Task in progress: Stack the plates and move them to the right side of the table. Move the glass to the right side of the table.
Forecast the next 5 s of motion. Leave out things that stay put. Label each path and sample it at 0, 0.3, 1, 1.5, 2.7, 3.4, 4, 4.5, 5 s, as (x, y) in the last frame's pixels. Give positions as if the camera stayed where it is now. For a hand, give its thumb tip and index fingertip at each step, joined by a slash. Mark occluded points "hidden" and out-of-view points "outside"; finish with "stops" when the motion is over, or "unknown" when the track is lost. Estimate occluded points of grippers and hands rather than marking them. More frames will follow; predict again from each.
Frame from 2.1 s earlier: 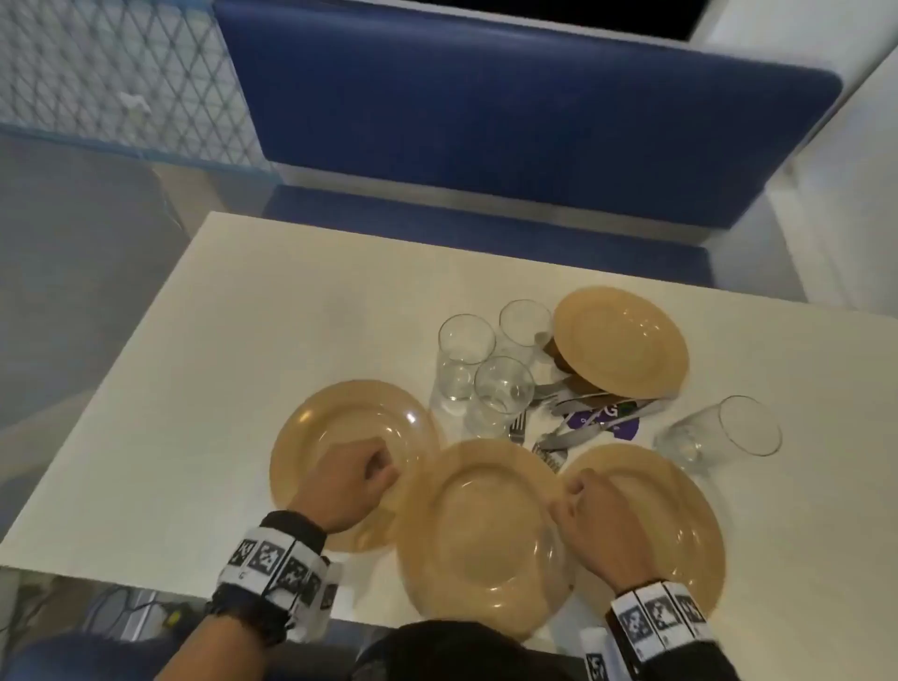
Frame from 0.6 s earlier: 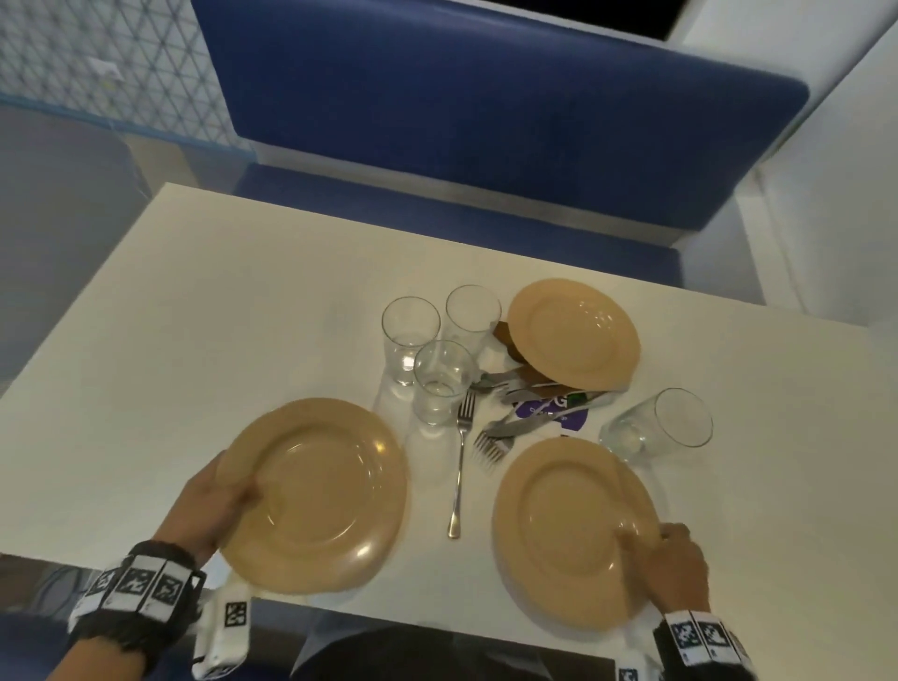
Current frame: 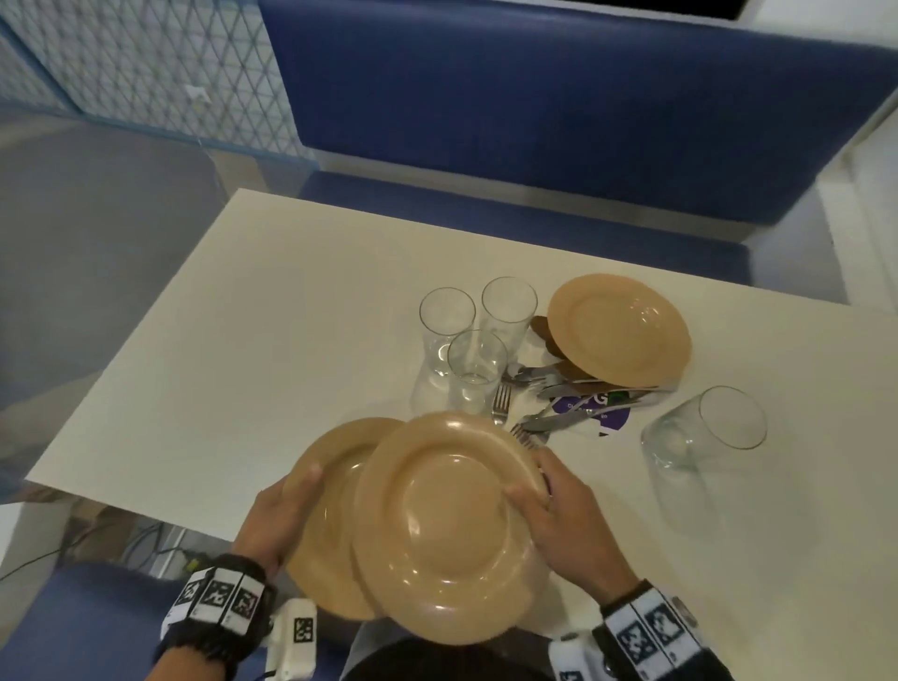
tan plate: (619, 331) (619, 331) (619, 331) (656, 303) (702, 600) outside outside outside outside
tan plate: (452, 527) (375, 517) (423, 538) (548, 530) hidden hidden hidden hidden hidden
left hand: (323, 462)/(329, 473) (345, 482)/(334, 478) (366, 509)/(350, 496) (485, 515)/(452, 505) (661, 546)/(664, 541) (840, 598)/(801, 566) (765, 591)/(761, 537) (638, 551)/(618, 525) (481, 399)/(435, 381)
right hand: (505, 484)/(506, 474) (446, 482)/(450, 478) (743, 351)/(753, 359) (709, 291)/(709, 294) (758, 673)/(753, 624) outside outside (707, 456)/(736, 398) (660, 432)/(710, 393)

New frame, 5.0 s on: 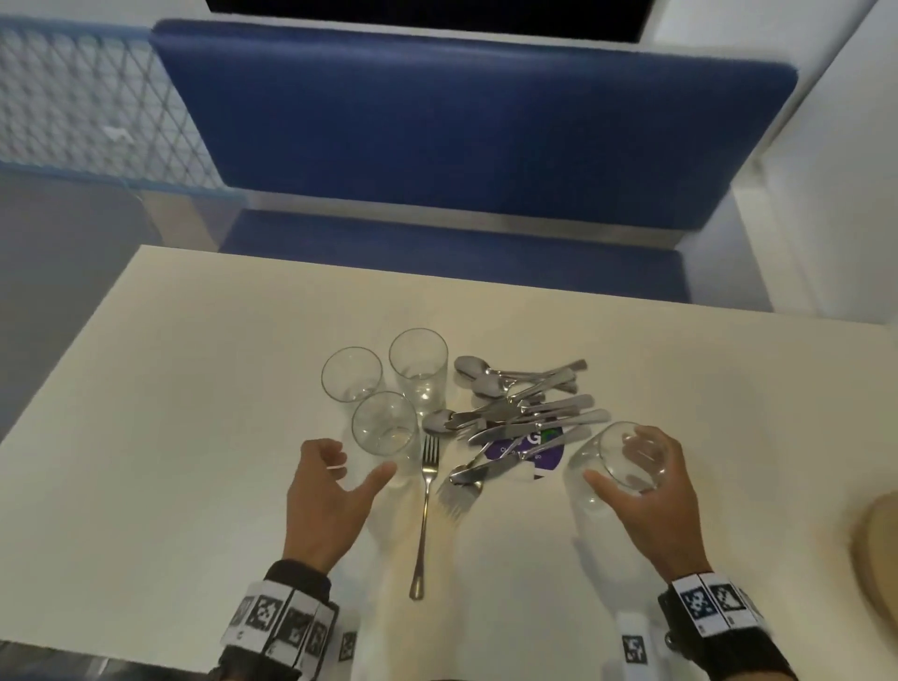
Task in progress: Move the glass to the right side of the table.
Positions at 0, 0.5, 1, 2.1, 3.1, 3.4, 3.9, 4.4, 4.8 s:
clear drinking glass: (617, 466) (723, 515) outside outside outside stops
clear drinking glass: (389, 435) (469, 439) (567, 444) (884, 362) (870, 370) stops
clear drinking glass: (355, 383) (355, 383) (355, 383) (355, 383) (355, 383) (355, 383) (361, 389) (367, 354) (782, 406)
clear drinking glass: (420, 369) (420, 369) (420, 369) (420, 369) (420, 369) (420, 369) (421, 370) (693, 376) outside
right hand: (585, 479)/(631, 432) (702, 519)/(751, 476) outside outside (795, 407)/(813, 417) (504, 386)/(503, 361) (400, 391)/(417, 331) (689, 387)/(746, 340) outside

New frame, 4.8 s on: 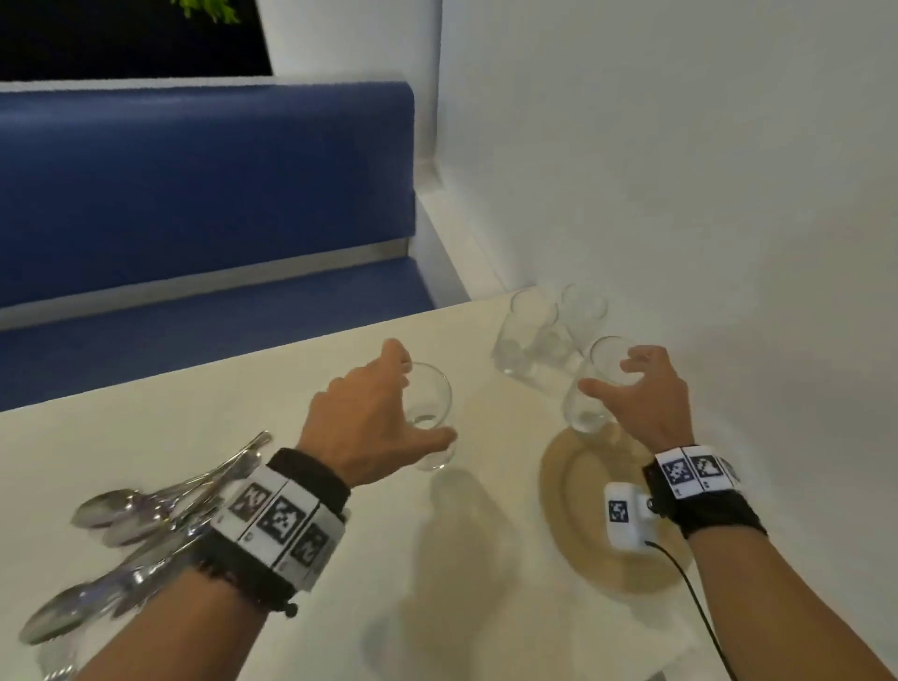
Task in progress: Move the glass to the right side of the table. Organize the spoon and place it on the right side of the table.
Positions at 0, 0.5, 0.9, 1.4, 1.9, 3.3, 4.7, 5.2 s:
clear drinking glass: (425, 414) (544, 387) (552, 375) (552, 386) stops
clear drinking glass: (600, 385) (602, 361) stops
metal spoons: (161, 498) (161, 498) (161, 498) (161, 498) (161, 498) (161, 498) (22, 649) (4, 633)
left hand: (460, 439)/(415, 373) (586, 404)/(549, 355) (595, 387)/(559, 343) (597, 392)/(562, 351) (223, 642)/(208, 653) (73, 591)/(107, 617) outside/(14, 645) outside
right hand: (582, 381)/(625, 355) (587, 363)/(621, 340) (592, 373)/(620, 338) (615, 373)/(643, 342) (328, 604)/(340, 614) (85, 629)/(92, 633) (154, 504)/(159, 495) (68, 501)/(73, 503)

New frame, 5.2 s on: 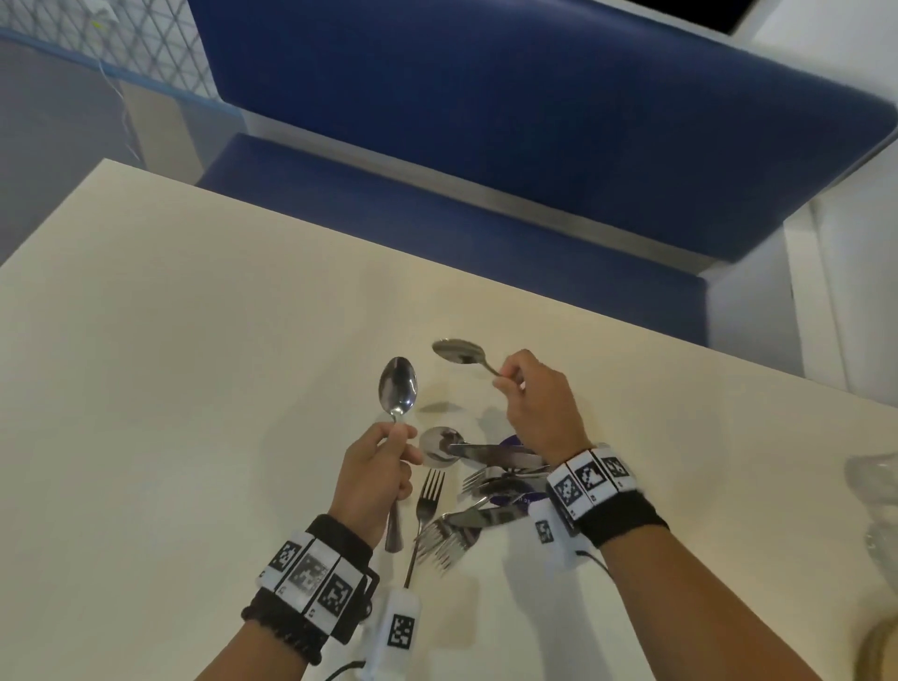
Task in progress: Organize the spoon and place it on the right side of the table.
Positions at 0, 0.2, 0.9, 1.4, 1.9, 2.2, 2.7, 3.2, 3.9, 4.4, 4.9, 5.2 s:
metal spoons: (396, 435) (398, 434) (361, 470) (361, 448) (417, 493) (446, 489) (543, 553) outside (785, 617) (775, 630) (778, 627) (830, 637)
left hand: (401, 429)/(416, 437) (405, 422)/(421, 435) (364, 461)/(381, 467) (368, 438)/(385, 444) (420, 470)/(442, 506) (449, 482)/(460, 518) (580, 554)/(564, 498) outside/(669, 676) (797, 571)/(841, 581) (806, 585)/(821, 589) (786, 575)/(824, 570) (860, 630)/(860, 591)
right hand: (497, 377)/(502, 382) (413, 438)/(418, 444) (443, 426)/(430, 428) (458, 375)/(455, 372) (445, 446)/(449, 447) (476, 446)/(471, 465) (582, 598)/(577, 642) outside outside/(831, 666) outside outside outside

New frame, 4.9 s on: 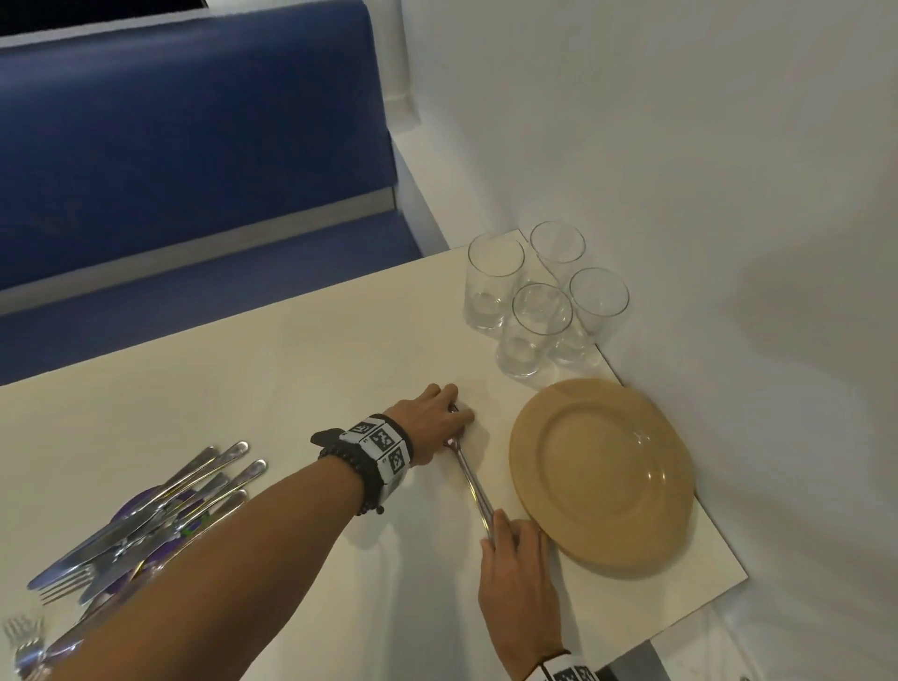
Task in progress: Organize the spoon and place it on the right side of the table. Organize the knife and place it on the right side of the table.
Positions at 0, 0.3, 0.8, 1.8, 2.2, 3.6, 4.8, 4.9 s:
metal table knives: (147, 522) (147, 522) (147, 522) (113, 532) (89, 474) outside outside outside
metal fork: (105, 564) (105, 564) (105, 564) (105, 564) (105, 564) (105, 564) (112, 519) (141, 510)
left hand: (435, 442)/(465, 414) (431, 465)/(434, 428) outside outside (10, 614)/(26, 628) outside outside outside
right hand: (494, 537)/(490, 540) (466, 571)/(471, 554) (193, 516)/(197, 524) (172, 513)/(178, 495) (153, 494)/(161, 481) (206, 562)/(202, 544) (138, 550)/(150, 561) (187, 530)/(195, 521)

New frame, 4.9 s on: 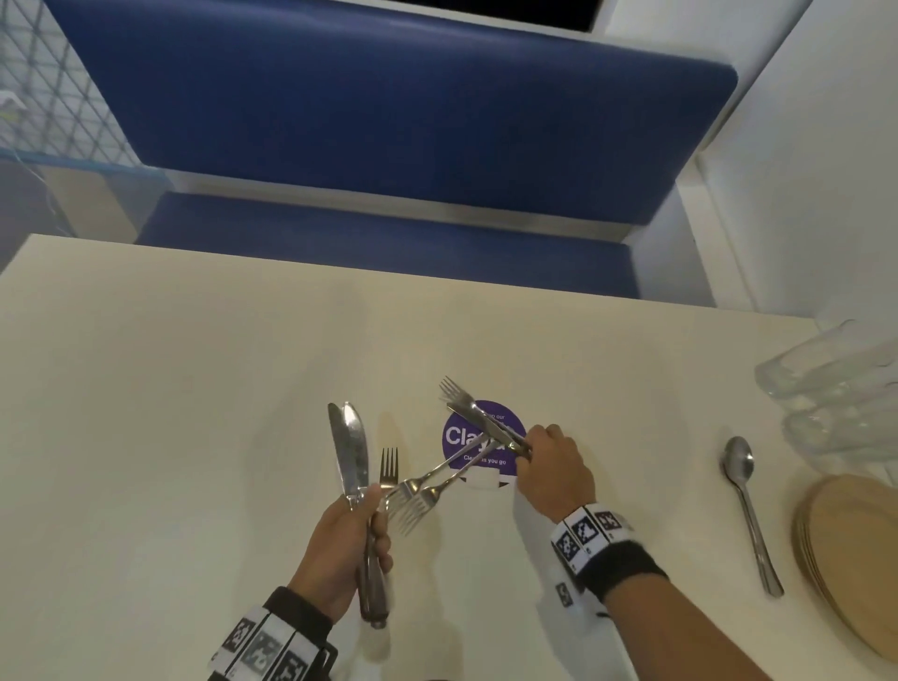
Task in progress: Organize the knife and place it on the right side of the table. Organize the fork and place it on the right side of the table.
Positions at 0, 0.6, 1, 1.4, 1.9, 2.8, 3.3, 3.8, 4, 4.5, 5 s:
metal table knives: (362, 506) (371, 496) (416, 504) (474, 494) (661, 523) (717, 495) (698, 496) (705, 510) (708, 510) (715, 524) (715, 524)
metal fork: (481, 414) (504, 421) (504, 421) (504, 421) (504, 421) (504, 421) (504, 421) (504, 421) (504, 421) (504, 421) (493, 409)
left hand: (379, 488)/(383, 516) (386, 475)/(396, 494) (434, 470)/(455, 503) (488, 474)/(499, 505) (667, 495)/(679, 512) (738, 484)/(684, 451) (708, 488)/(672, 451) (681, 479)/(628, 446) (658, 486)/(610, 457) (559, 528)/(548, 535) (403, 520)/(384, 536)
right hand: (525, 449)/(527, 444) (513, 471)/(524, 457) (420, 521)/(423, 541) (473, 547)/(480, 550) (665, 584)/(666, 578) (725, 575)/(717, 569) (682, 594)/(703, 552) (690, 549)/(714, 530) (694, 516)/(712, 504) (571, 524)/(565, 533) (483, 435)/(483, 436)

